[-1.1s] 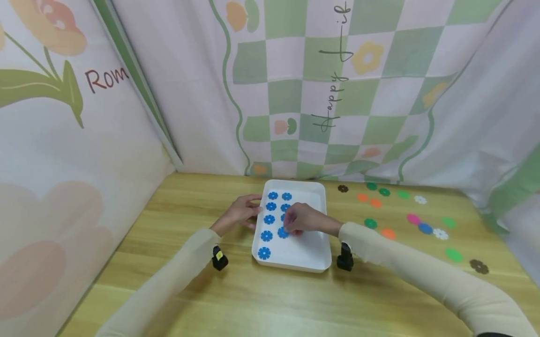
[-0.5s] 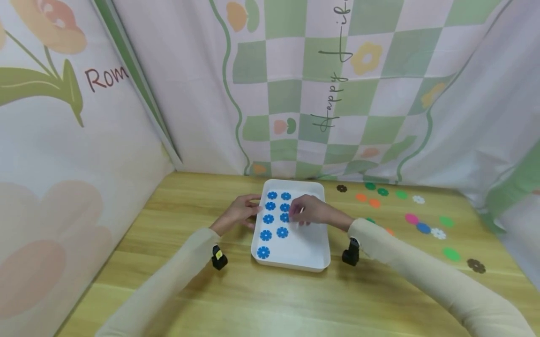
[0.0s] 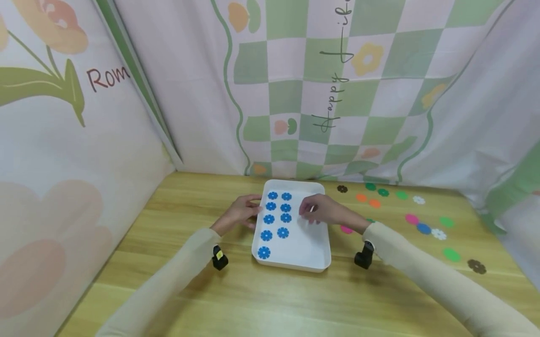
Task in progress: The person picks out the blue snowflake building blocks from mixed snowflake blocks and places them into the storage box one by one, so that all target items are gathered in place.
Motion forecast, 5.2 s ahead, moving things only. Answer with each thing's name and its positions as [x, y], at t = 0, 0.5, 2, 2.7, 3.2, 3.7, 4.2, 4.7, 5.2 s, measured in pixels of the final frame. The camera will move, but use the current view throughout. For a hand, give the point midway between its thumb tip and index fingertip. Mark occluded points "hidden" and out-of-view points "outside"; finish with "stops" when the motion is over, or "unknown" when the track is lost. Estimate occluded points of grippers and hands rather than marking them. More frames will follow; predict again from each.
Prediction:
blue snowflake block: [424, 228] [424, 228] [424, 228] [423, 226] [424, 226] [423, 226] [424, 222] [399, 216] [340, 217]
right hand: [313, 216] [336, 207] [425, 212] [432, 223] [434, 224] [434, 226] [432, 225] [405, 216] [352, 216]

